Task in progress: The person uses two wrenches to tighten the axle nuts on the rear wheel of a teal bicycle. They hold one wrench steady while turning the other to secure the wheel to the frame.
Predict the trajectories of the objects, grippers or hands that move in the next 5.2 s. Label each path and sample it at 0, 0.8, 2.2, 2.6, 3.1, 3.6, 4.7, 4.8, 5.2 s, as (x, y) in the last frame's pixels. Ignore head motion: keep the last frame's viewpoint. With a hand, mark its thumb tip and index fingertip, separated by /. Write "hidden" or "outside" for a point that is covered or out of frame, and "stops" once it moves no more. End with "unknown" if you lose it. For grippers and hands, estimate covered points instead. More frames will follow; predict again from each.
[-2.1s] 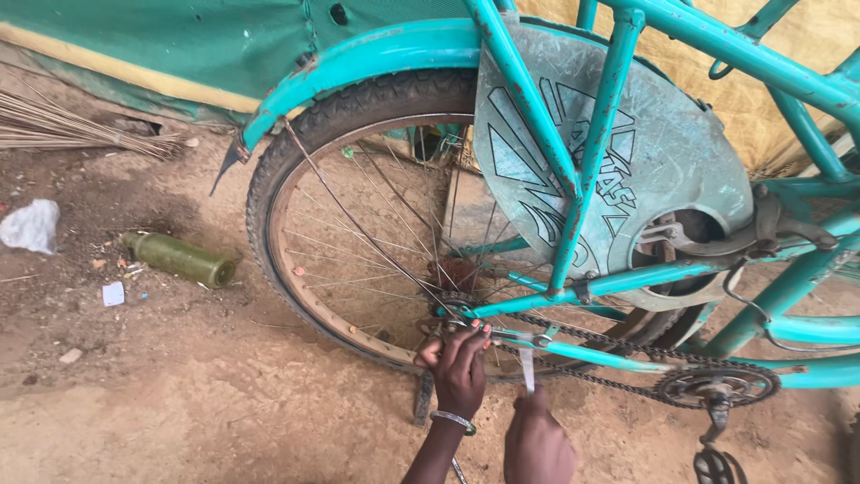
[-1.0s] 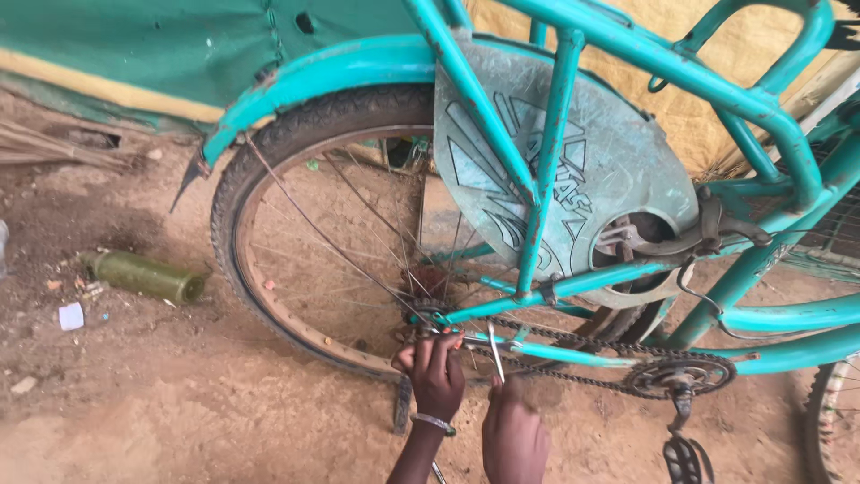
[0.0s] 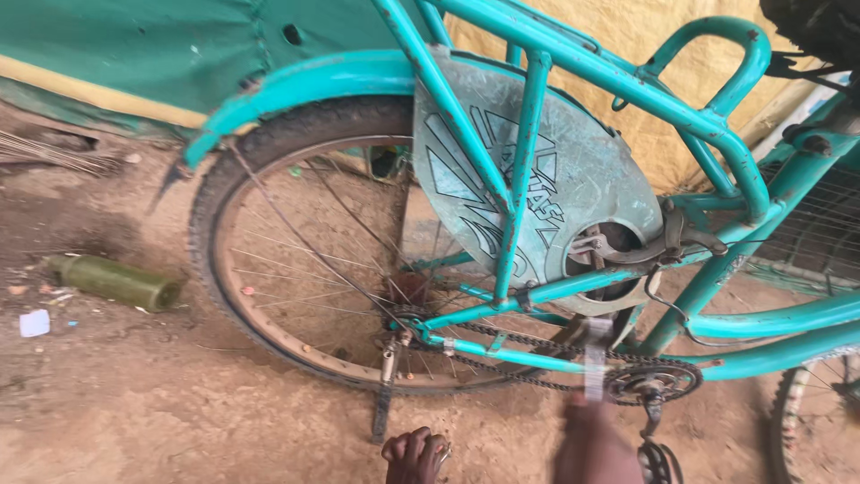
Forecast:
large silver open-ended wrench: (441, 454) (446, 461) (391, 396) (374, 347) (376, 335) (384, 330) (379, 339) (373, 349) (400, 416)
silver open-ended wrench: (594, 366) (478, 457) (485, 470) stops
left hand: (444, 444)/(446, 434) (438, 482)/(429, 466) (342, 417)/(356, 401) (327, 360)/(337, 352) (339, 327)/(352, 325) (360, 322)/(369, 319) (359, 341)/(352, 338) (355, 352)/(345, 353) (376, 412)/(370, 422)
right hand: (566, 396)/(564, 396) outside/(495, 480) (445, 465)/(451, 443) (441, 469)/(445, 447) (447, 464)/(447, 444) (446, 434)/(443, 417) (417, 425)/(412, 410) (418, 424)/(410, 410) (415, 421)/(424, 389)

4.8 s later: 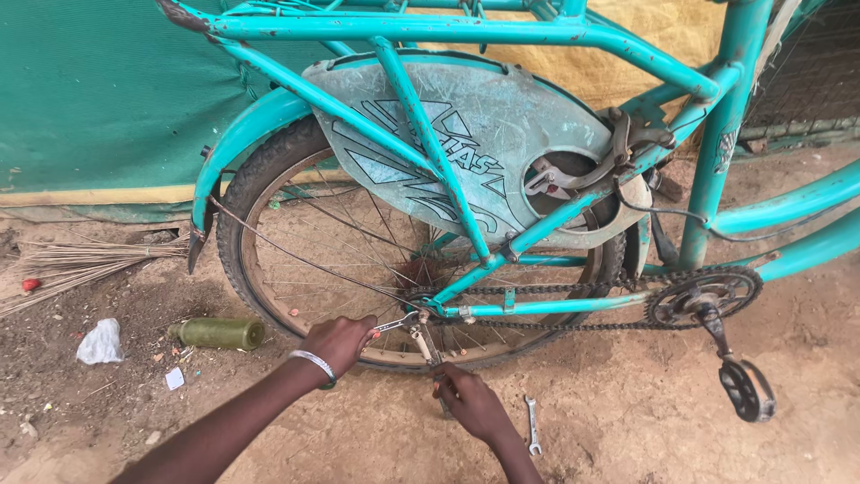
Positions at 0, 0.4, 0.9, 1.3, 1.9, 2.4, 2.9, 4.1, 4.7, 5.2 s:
large silver open-ended wrench: (388, 325) (414, 379) (430, 358) (405, 345) (394, 318) (400, 317) (394, 310) (389, 310) (386, 306) (389, 302)
left hand: (370, 331)/(365, 334) (396, 380)/(395, 390) (401, 336)/(411, 335) (401, 350)/(404, 363) (379, 318)/(381, 321) (379, 318)/(384, 317) (401, 322)/(395, 327) (397, 321)/(376, 318) (393, 309)/(404, 297) (392, 314)/(401, 297)
right hand: (441, 385)/(434, 375) (422, 381)/(424, 351) (431, 364)/(415, 380) (383, 391)/(370, 396) (373, 422)/(369, 421) (382, 413)/(379, 415) (386, 413)/(381, 412) (386, 418)/(385, 413) (408, 408)/(408, 401) (500, 422)/(507, 423)

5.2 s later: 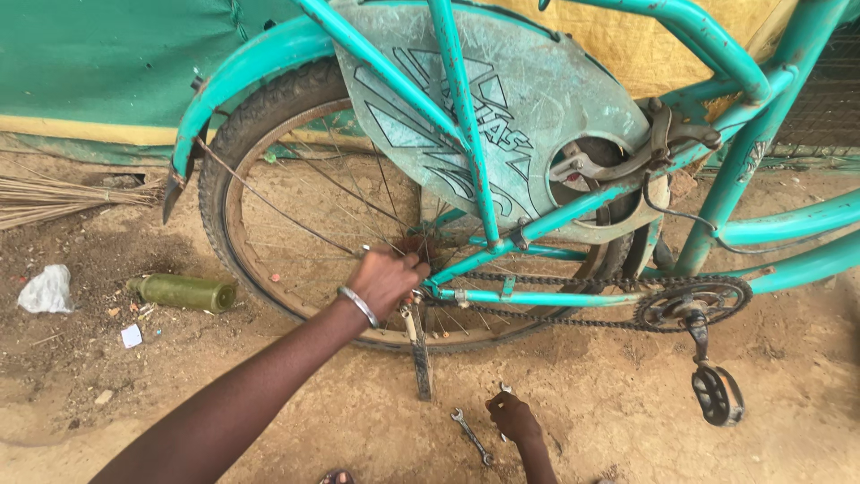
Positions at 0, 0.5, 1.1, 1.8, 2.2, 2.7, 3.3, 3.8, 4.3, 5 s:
silver open-ended wrench: (505, 403) (502, 405) (505, 402) (502, 393) (511, 402) (502, 402) (456, 324) (484, 293) (521, 321) (483, 262)
left hand: (397, 287)/(407, 271) (391, 288)/(383, 275) (393, 289)/(377, 290) (390, 297)/(384, 301) (391, 277)/(399, 275) (377, 272)/(381, 264) (376, 273)/(372, 264) (375, 269)/(363, 266) (373, 274)/(364, 271) (370, 267)/(363, 264)
right hand: (484, 402)/(490, 404) (498, 421)/(508, 424) (493, 419)/(510, 417) (493, 420)/(506, 418) (506, 432)/(522, 428) (503, 431)/(515, 428) (470, 352)/(458, 352) (482, 330)/(468, 328) (486, 333)/(472, 332) (486, 318)/(466, 328)

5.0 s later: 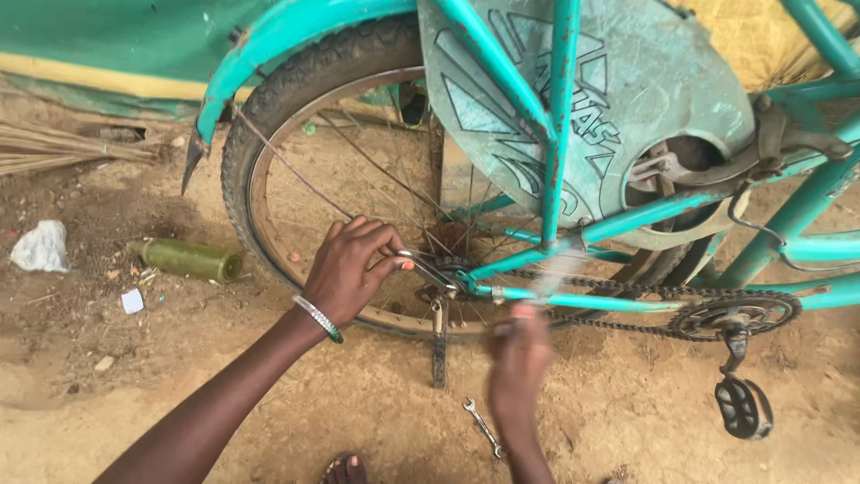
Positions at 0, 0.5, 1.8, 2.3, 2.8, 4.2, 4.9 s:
silver open-ended wrench: (551, 277) (631, 317) (611, 300) (666, 339) (646, 370) (631, 389) (496, 286)
right hand: (523, 325)/(498, 333) (554, 337)/(523, 338) (556, 336)/(525, 341) (573, 321)/(543, 321) (549, 332)/(524, 330) (536, 355)/(526, 340) (482, 320)/(463, 336)

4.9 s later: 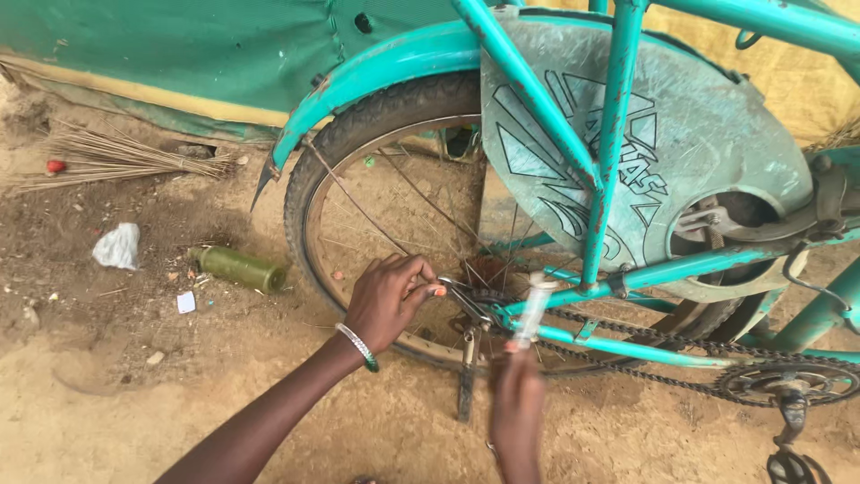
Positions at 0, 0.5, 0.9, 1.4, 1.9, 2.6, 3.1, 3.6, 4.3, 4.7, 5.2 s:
large silver open-ended wrench: (461, 298) (458, 296) (458, 297) (468, 290) (463, 292) (444, 283) hidden hidden hidden hidden (457, 336)
silver open-ended wrench: (531, 315) (641, 367) (677, 388) (710, 405) (733, 418) (695, 403) (687, 396) (703, 396) (699, 398) (689, 395) (542, 345)
left hand: (437, 284)/(426, 281) (433, 297)/(423, 293) (439, 293)/(433, 281) (458, 287)/(452, 270) (447, 281)/(442, 266) (436, 319)/(424, 306) (439, 337)/(432, 337) (442, 329)/(439, 334) (462, 338)/(453, 344) (455, 334)/(449, 335) (451, 357)/(442, 357)
right hand: (514, 347)/(493, 361) (596, 379)/(567, 381) (639, 397)/(602, 398) (673, 409)/(636, 407) (695, 423)/(654, 418) (662, 408)/(626, 407) (656, 401)/(622, 402) (678, 403)/(638, 399) (677, 402)/(636, 401) (662, 401)/(623, 400) (547, 374)/(528, 378)

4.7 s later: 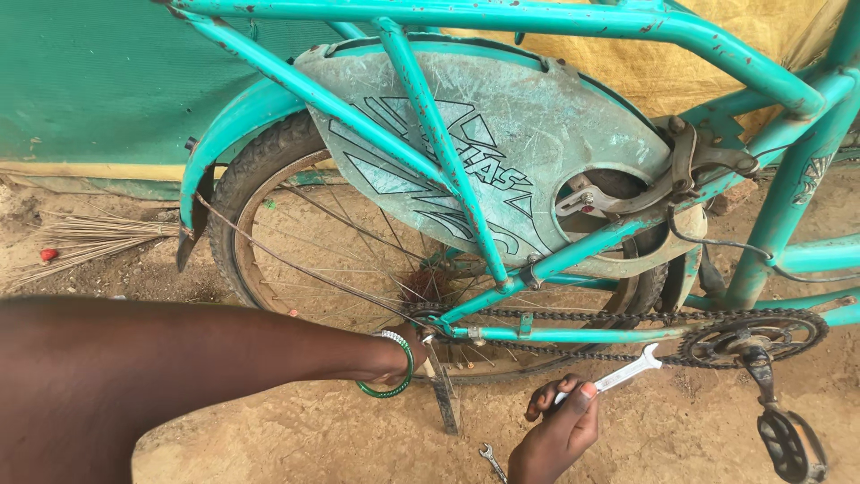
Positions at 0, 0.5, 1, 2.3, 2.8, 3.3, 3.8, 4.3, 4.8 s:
silver open-ended wrench: (617, 376) (479, 348) hidden (446, 352) (460, 333) (497, 336) (546, 370) (435, 347) (437, 365)
left hand: (419, 349)/(416, 350) (407, 374)/(401, 375) (395, 377)/(391, 382) (393, 373)/(387, 375) (401, 372)/(394, 378) (402, 377)/(391, 381) (404, 373)/(400, 381) (409, 374)/(404, 381) (415, 371)/(410, 378)
right hand: (589, 388)/(556, 392) (483, 377)/(471, 384) (536, 387)/(511, 388) (453, 396)/(463, 398) (458, 379)/(463, 379) (480, 371)/(481, 361) (491, 389)/(485, 379) (439, 372)/(434, 388) (436, 383)/(441, 391)

